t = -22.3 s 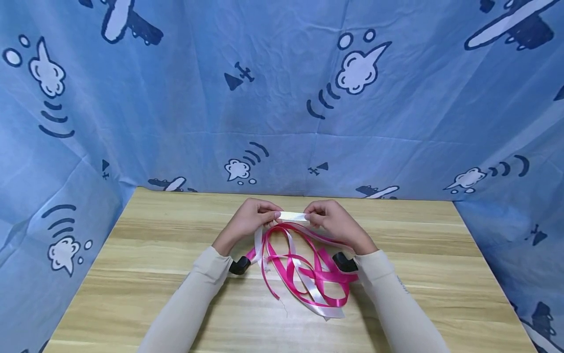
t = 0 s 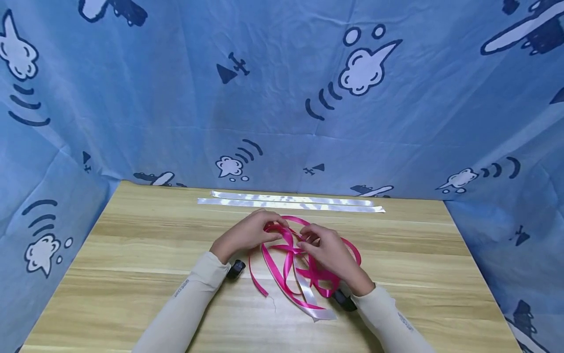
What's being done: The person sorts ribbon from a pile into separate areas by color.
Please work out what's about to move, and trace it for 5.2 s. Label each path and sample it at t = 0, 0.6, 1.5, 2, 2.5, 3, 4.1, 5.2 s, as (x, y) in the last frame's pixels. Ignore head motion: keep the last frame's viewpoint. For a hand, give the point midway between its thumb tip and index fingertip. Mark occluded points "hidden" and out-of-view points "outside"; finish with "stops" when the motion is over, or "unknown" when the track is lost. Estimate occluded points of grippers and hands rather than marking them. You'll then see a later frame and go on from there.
white satin ribbon: (305, 287) (305, 287) (289, 239) (292, 240) (299, 243) (300, 242) (309, 238) (302, 229)
left hand: (295, 233) (303, 235) (300, 236) (298, 239) (302, 244) (291, 243) (259, 240) (213, 231)
right hand: (307, 241) (304, 246) (300, 243) (303, 242) (312, 245) (325, 245) (380, 237) (409, 226)

